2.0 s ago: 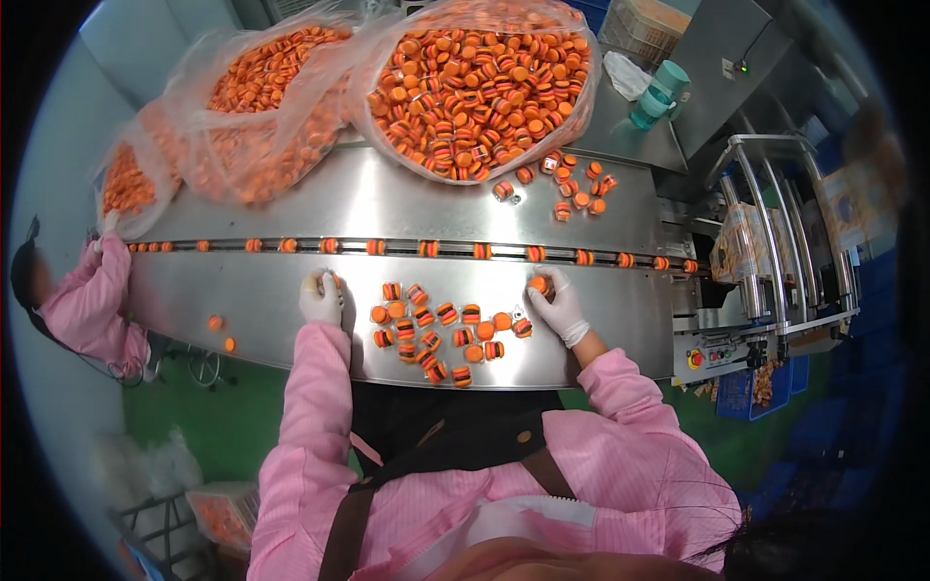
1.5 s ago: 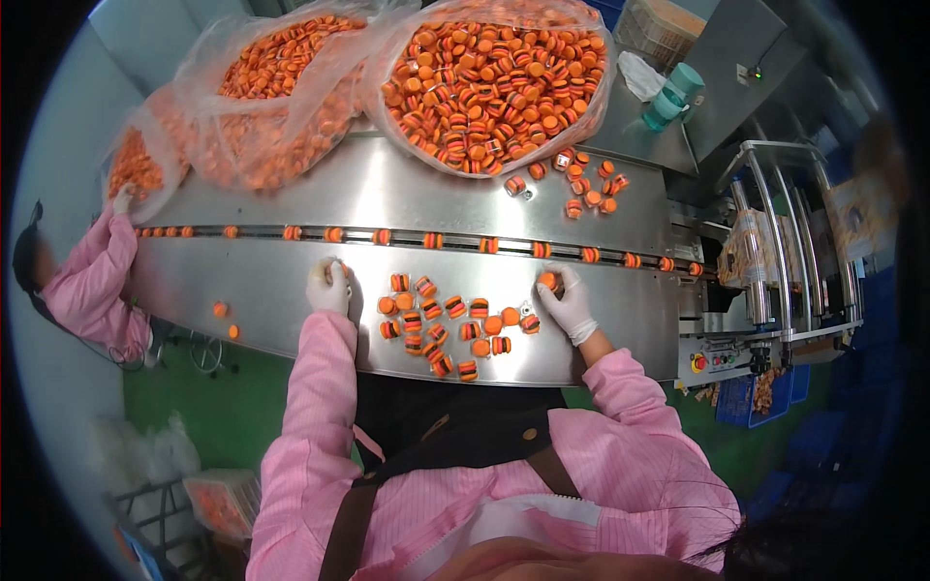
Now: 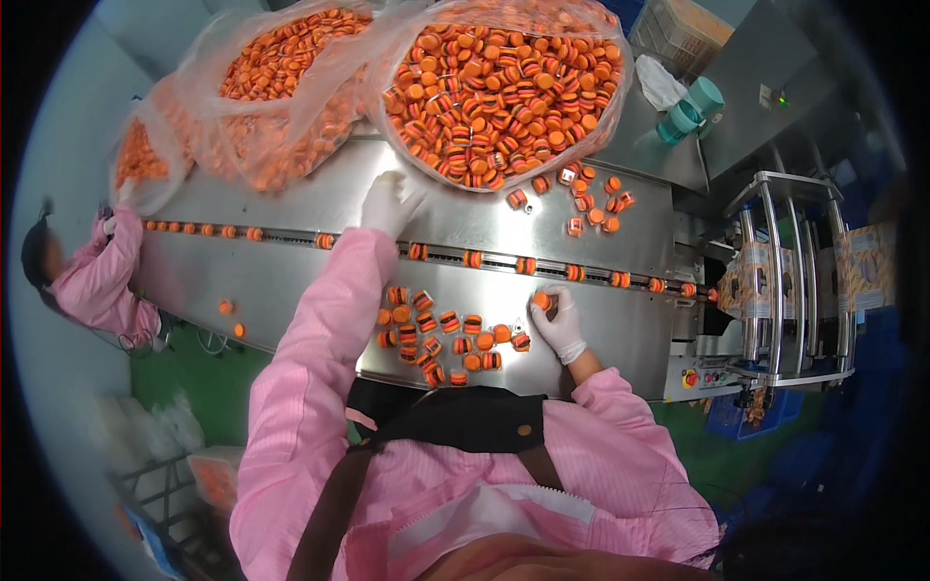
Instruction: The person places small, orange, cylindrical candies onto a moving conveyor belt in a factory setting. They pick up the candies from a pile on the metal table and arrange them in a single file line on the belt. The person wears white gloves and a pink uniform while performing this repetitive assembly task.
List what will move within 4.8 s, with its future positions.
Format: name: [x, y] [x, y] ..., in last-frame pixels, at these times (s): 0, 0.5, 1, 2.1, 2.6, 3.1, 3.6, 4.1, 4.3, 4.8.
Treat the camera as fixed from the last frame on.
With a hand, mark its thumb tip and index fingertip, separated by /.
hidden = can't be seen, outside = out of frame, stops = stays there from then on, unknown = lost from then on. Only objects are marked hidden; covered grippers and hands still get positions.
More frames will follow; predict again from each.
orange striped candy: hidden hidden [393, 245] [376, 241] [366, 292] [368, 294] stops
handful of orange candies: [594, 221] [594, 221] [594, 221] [594, 221] [594, 221] [594, 221] [591, 220] [595, 225] [571, 288] hidden
left hand: [423, 192]/[400, 179] [463, 161]/[448, 144] [394, 238]/[393, 236] [391, 244]/[379, 233] [379, 290]/[372, 284] [377, 291]/[373, 283] [381, 294]/[377, 286] stops
right hand: [533, 304]/[544, 294] [539, 306]/[549, 294] [541, 304]/[550, 292] [541, 304]/[550, 292] [539, 308]/[540, 294] [586, 245]/[603, 228] [573, 224]/[597, 208] [581, 231]/[599, 219] [560, 297]/[573, 277] [574, 275]/[592, 237]

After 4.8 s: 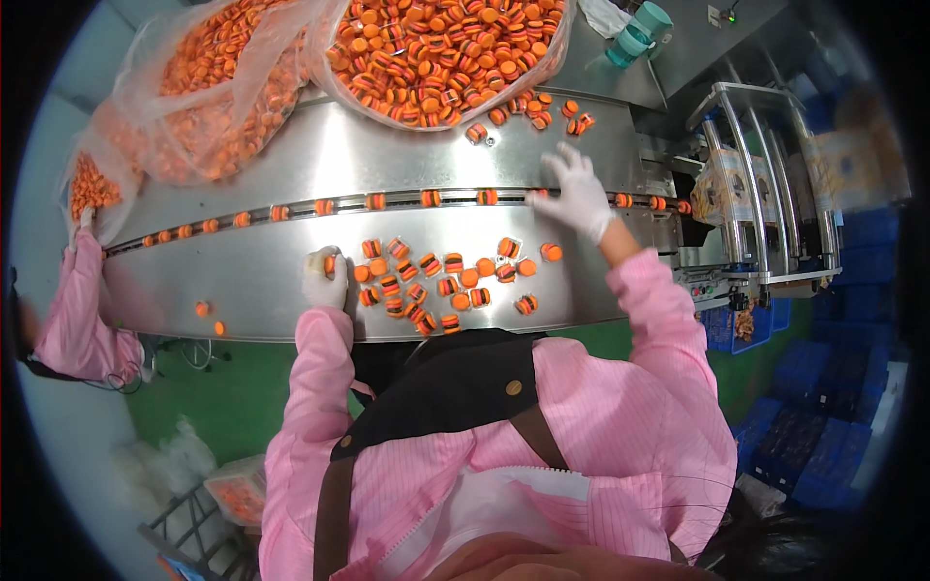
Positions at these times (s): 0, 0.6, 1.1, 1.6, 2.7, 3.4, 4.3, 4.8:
handful of orange candies: [539, 110] [529, 106] [545, 141] [544, 281] hidden hidden hidden hidden
orange wrapped candy: [475, 134] [475, 134] [475, 134] [475, 134] [474, 135] [464, 154] hidden hidden
right hand: [536, 200]/[550, 158] [521, 117]/[535, 93] [532, 147]/[542, 138] [520, 253]/[525, 221] [471, 149]/[479, 116] [465, 159]/[464, 151] [482, 143]/[476, 137] [512, 155]/[523, 136]

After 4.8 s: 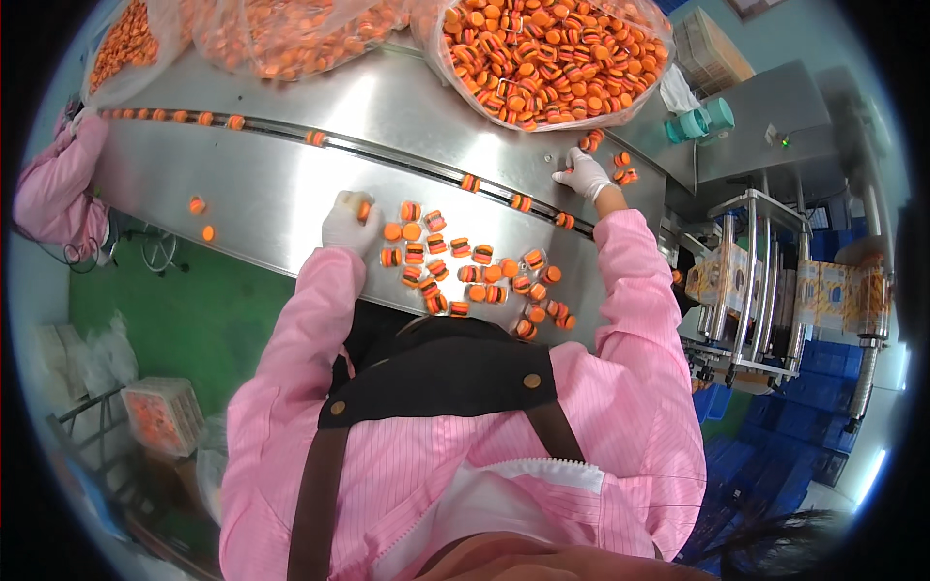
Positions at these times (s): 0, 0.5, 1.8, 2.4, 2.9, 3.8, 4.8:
orange wrapped candy: [586, 144] [586, 144] [543, 212] [573, 228] hidden hidden hidden
orange wrapped candy: [620, 177] [620, 177] [620, 177] [611, 173] [544, 213] hidden hidden
orange wrapped candy: [629, 176] [629, 176] [629, 176] [629, 176] [629, 176] [621, 194] hidden
right hand: [555, 177]/[569, 164] [530, 181]/[525, 174] [538, 220]/[557, 223] [598, 180]/[608, 170] [552, 206]/[563, 202] [623, 185]/[618, 179] [585, 151]/[604, 149]

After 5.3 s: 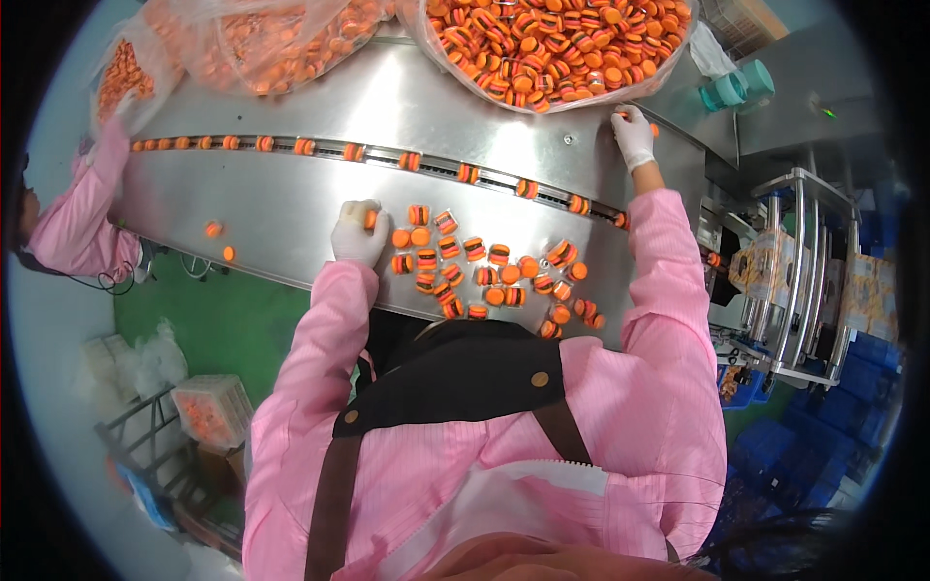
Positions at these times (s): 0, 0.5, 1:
orange wrapped candy: [622, 115] [566, 242] [568, 243]
right hand: [611, 114]/[615, 113] [570, 242]/[568, 230] [631, 127]/[643, 117]

